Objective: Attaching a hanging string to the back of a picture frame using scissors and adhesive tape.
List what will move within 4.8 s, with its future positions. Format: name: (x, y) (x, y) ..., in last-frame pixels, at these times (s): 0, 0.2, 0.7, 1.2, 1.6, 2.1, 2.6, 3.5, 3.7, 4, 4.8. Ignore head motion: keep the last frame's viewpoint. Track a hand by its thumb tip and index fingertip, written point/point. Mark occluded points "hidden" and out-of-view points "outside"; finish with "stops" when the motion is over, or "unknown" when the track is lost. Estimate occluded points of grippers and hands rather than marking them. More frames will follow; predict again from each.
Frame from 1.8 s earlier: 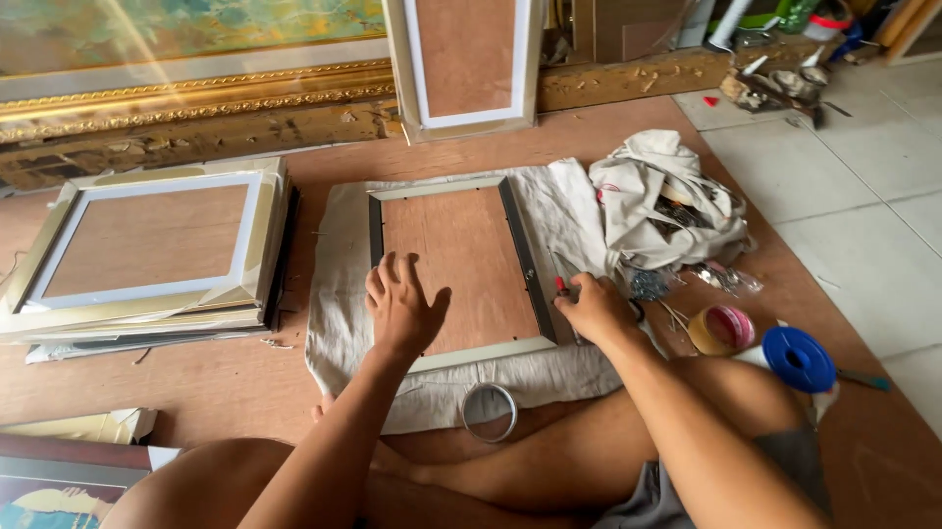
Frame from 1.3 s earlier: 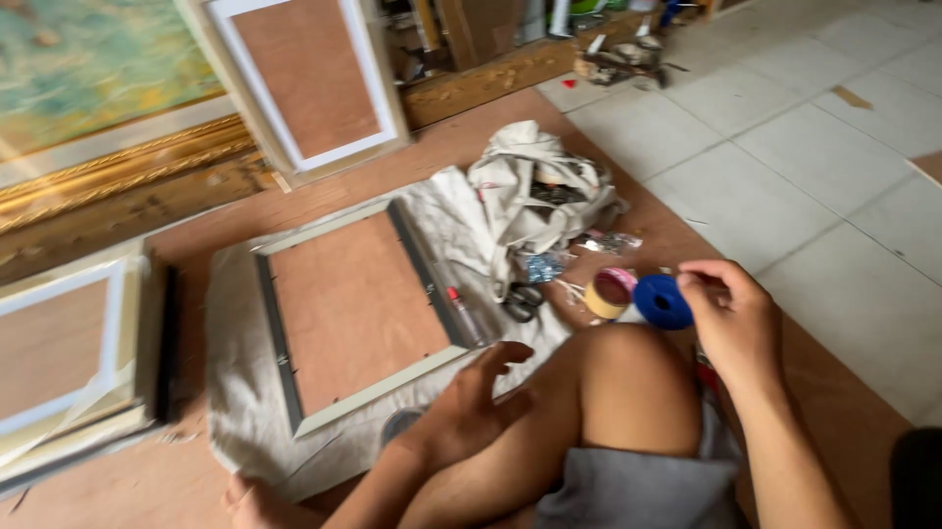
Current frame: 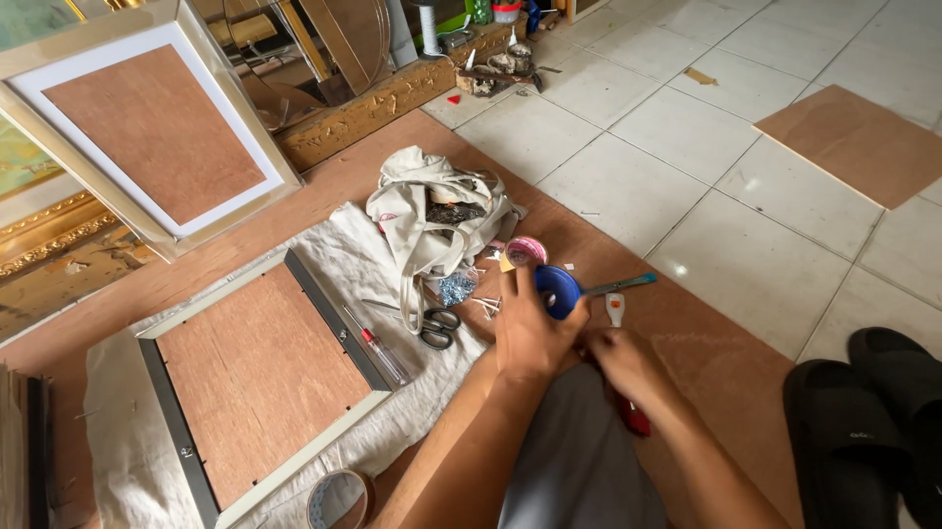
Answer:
blue spool of white string: (553, 292) (556, 296) (567, 315) (567, 315) (567, 315) (567, 315) (567, 315) (567, 315) (567, 315) (567, 315) (503, 299)
length of white string: hidden hidden (517, 268) (582, 240) (502, 227) (436, 253) (249, 332) (242, 419) (315, 409) (544, 283) (451, 220)
left hand: (588, 303)/(539, 262) (584, 313)/(542, 284) (494, 283)/(502, 281) (606, 234)/(618, 247) (467, 173)/(491, 177) (279, 235)/(291, 226) (30, 413)/(54, 406) (312, 366)/(303, 338) (470, 299)/(458, 271) (566, 216)/(584, 225) (266, 124)/(287, 107)
right hand: (580, 336)/(584, 348) (575, 350)/(577, 350) (540, 262)/(543, 263) (623, 186)/(575, 230) (531, 282)/(529, 286) (564, 263)/(561, 281) (404, 274)/(404, 276) (408, 305)/(407, 299) (472, 285)/(469, 259) (607, 200)/(572, 223) (535, 250)/(524, 262)

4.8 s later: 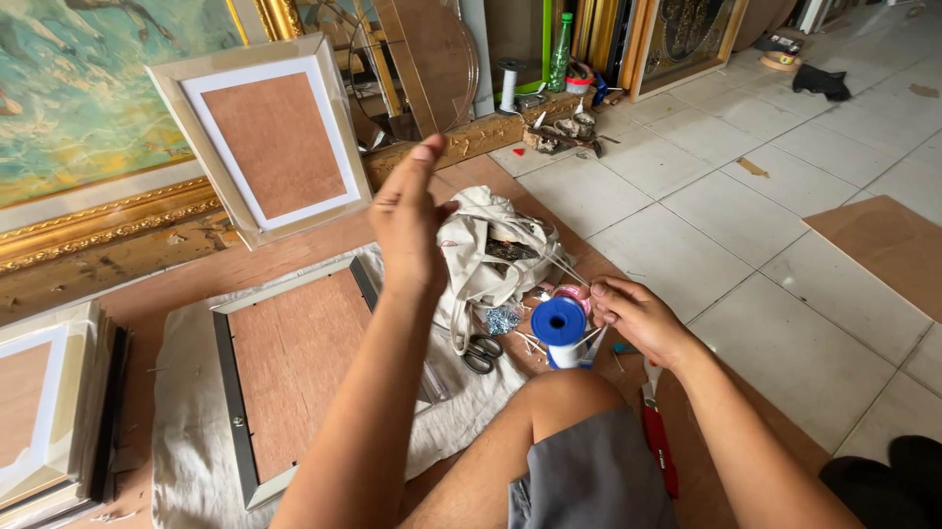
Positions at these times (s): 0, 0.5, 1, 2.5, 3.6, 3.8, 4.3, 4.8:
blue spool of white string: (561, 329) (588, 355) stops
length of white string: (537, 247) (377, 318) (341, 386) (320, 390) (312, 393) (306, 397) (253, 450) (302, 413)
black-handled scissors: (475, 350) (475, 350) (475, 350) (428, 446) (428, 397) (433, 404) (374, 438) (347, 455)
left hand: (424, 148)/(434, 138) (225, 298)/(235, 297) (447, 365)/(454, 345) (425, 371)/(422, 368) (407, 361)/(413, 363) (389, 364)/(397, 365) (270, 408)/(276, 404) (306, 426)/(311, 426)
right hand: (599, 288)/(587, 298) (526, 329)/(525, 334) (454, 359)/(462, 367) (449, 419)/(403, 488) (435, 372)/(429, 426) (421, 401)/(426, 426) (345, 471)/(367, 447) (328, 511)/(364, 478)

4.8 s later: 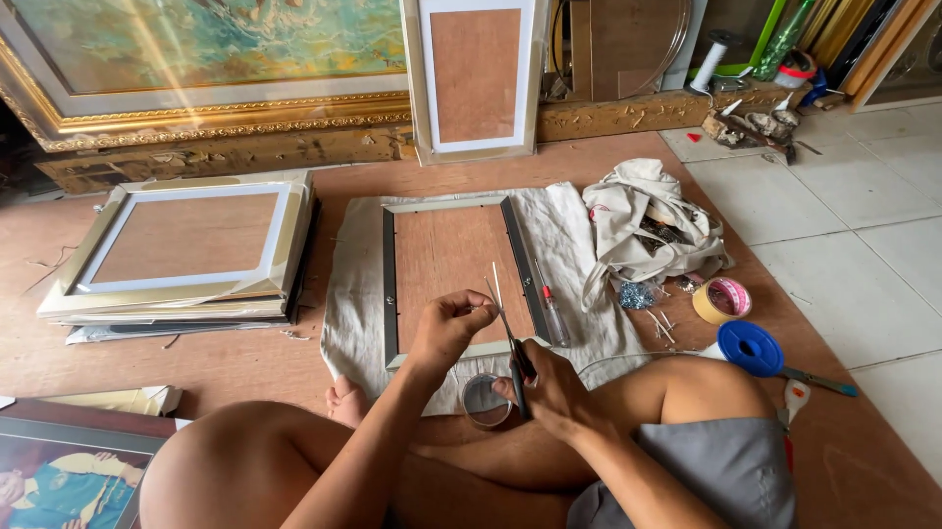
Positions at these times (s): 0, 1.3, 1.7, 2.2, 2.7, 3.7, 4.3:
right hand: (491, 386)/(516, 375) (491, 384)/(516, 391) (501, 374)/(518, 394) (505, 372)/(529, 389) (496, 371)/(517, 380) (496, 379)/(516, 381) (497, 376)/(519, 388)

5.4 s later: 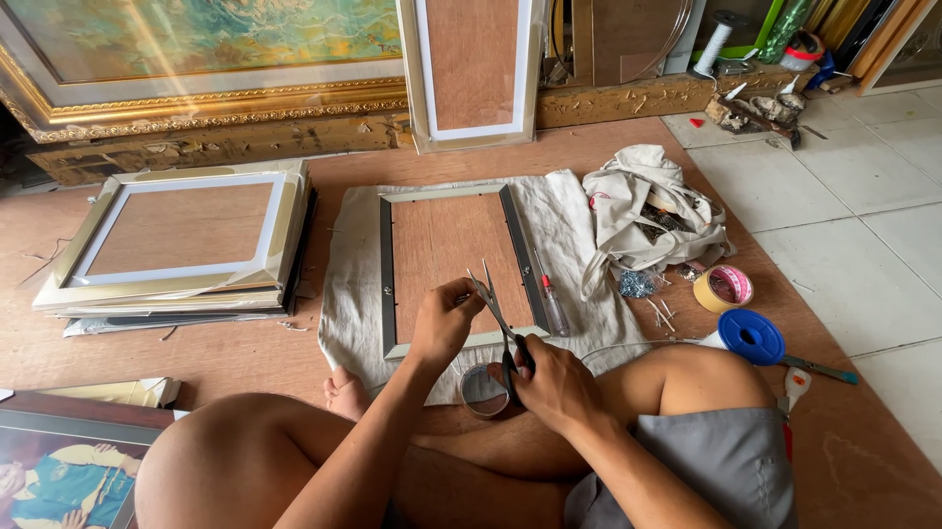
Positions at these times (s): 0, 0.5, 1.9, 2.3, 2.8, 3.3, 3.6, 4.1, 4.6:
dark-edged picture frame with plywood back: (456, 266) (456, 266) (456, 266) (456, 266) (456, 266) (456, 266) (451, 262) (463, 261) (468, 249)
length of white string: (480, 291) (468, 312) (462, 331) (463, 334) (464, 337) (453, 343) (458, 346) (465, 329) (449, 343)
black-handled scissors: (508, 336) (531, 317) (606, 301) stops
left hand: (482, 299)/(490, 304) (477, 292)/(483, 293) (490, 294)/(487, 299) (499, 304)/(493, 307) (498, 302)/(493, 306) (456, 288)/(458, 291) (403, 312)/(378, 318) (382, 317)/(386, 316) (398, 298)/(416, 294)
right hand: (510, 368)/(520, 371) (519, 354)/(538, 350) (492, 300)/(488, 296) (507, 293)/(502, 292) (502, 298)/(501, 294) (506, 290)/(500, 289) (514, 291)/(511, 291) (466, 262)/(463, 260) (437, 282)/(427, 289)

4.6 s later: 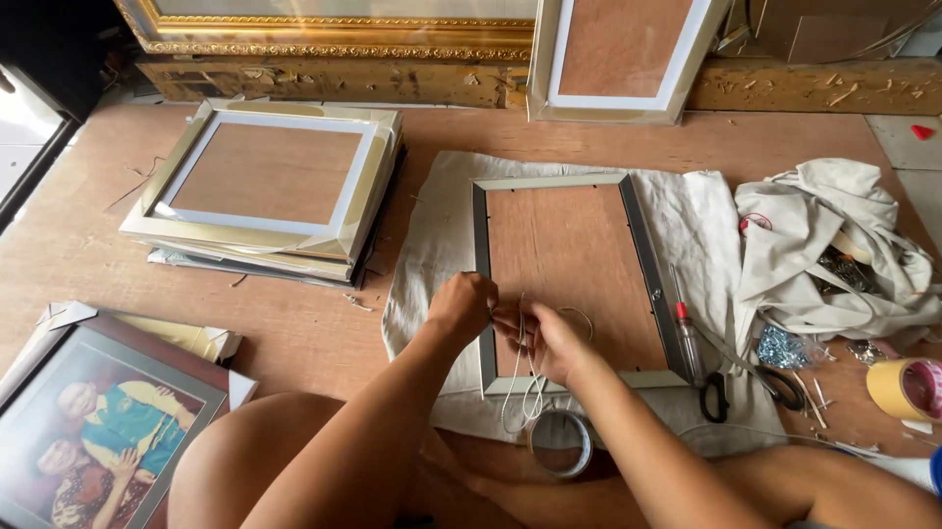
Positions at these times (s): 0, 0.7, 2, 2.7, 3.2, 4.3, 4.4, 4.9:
dark-edged picture frame with plywood back: (571, 278) (574, 277) (580, 273) (557, 289) (559, 304) (569, 298) stops
length of white string: (524, 375) (534, 375) (537, 371) (535, 337) (572, 350) (586, 292) (606, 286) (603, 284)
left hand: (475, 307)/(495, 305) (481, 309)/(490, 305) (478, 311)/(485, 308) (502, 262)/(507, 261) (564, 320)/(565, 317) (510, 270)/(517, 291) (513, 276)/(520, 298) (500, 285)/(500, 308)
right hand: (524, 300)/(510, 305) (511, 299)/(509, 299) (499, 310)/(498, 283) (571, 286)/(568, 287) (617, 338)/(613, 291) (680, 274)/(708, 229) (708, 273)/(743, 226) (729, 279)/(768, 230)

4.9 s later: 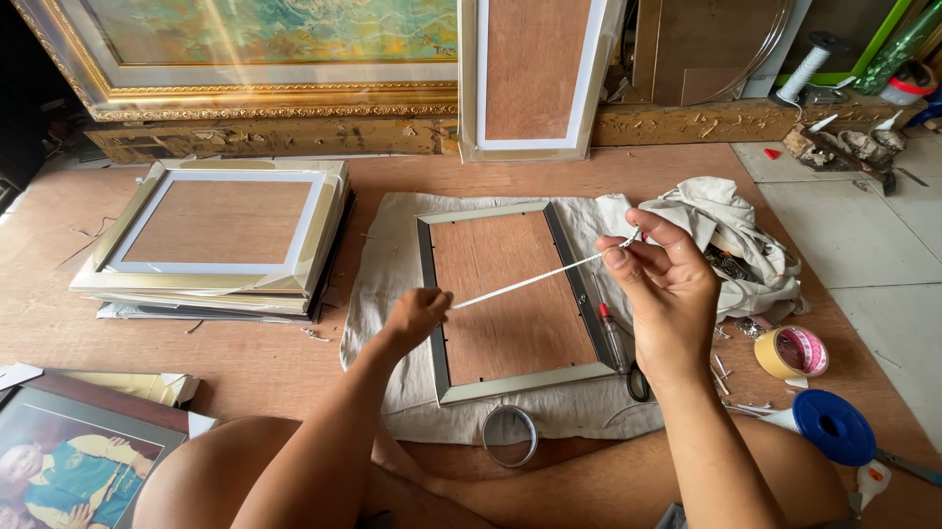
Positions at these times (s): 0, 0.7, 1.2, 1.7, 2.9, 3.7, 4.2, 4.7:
dark-edged picture frame with plywood back: (506, 297) (484, 299) (494, 298) stops
length of white string: (530, 281) (537, 305) (528, 371) (540, 374) stops
left hand: (448, 297)/(450, 320) (449, 328)/(430, 330) (531, 306)/(533, 307) (565, 308)/(573, 306) (563, 306)/(567, 304) (568, 303)/(567, 302) (570, 303)/(568, 302) (566, 304)/(575, 299)
right hand: (607, 252)/(631, 214) (646, 262)/(645, 261) (603, 308)/(601, 314) (607, 312)/(606, 315) (603, 312)/(600, 315) (576, 311)/(585, 302) (574, 311)/(594, 301) (571, 306)/(592, 297)

